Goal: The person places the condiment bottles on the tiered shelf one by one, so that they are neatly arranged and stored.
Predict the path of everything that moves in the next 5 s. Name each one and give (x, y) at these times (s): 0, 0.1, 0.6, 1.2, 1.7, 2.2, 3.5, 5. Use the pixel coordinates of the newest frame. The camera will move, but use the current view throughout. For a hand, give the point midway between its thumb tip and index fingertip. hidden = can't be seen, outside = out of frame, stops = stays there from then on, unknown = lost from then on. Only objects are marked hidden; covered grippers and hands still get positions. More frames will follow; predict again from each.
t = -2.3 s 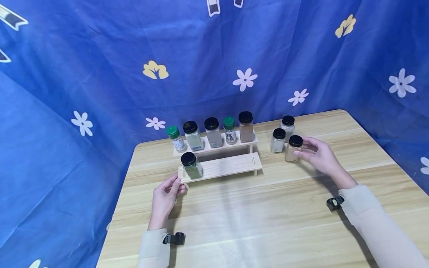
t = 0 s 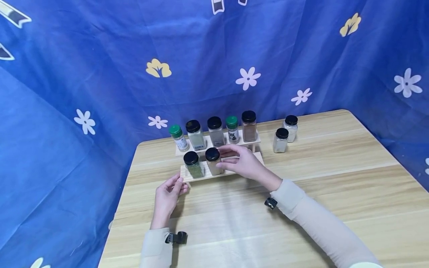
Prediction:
black-capped jar of grayish spice: (280, 141) (280, 141) (280, 141) (280, 141) (281, 141) (280, 143) (246, 153) (232, 158)
right hand: (206, 158) (212, 156) (256, 140) (276, 131) (272, 137) (272, 140) (238, 149) (260, 129)

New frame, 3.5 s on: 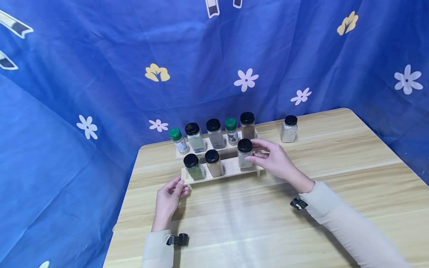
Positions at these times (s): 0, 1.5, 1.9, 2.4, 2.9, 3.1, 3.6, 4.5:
black-capped jar of grayish spice: (245, 154) (232, 159) stops
black-capped jar of white seasoning: (289, 130) (289, 130) (289, 130) (289, 129) (289, 130) (289, 131) (285, 136) (258, 153)
right hand: (237, 151) (259, 130) (281, 118) (284, 123) (282, 125) (282, 126) (278, 133) (250, 148)

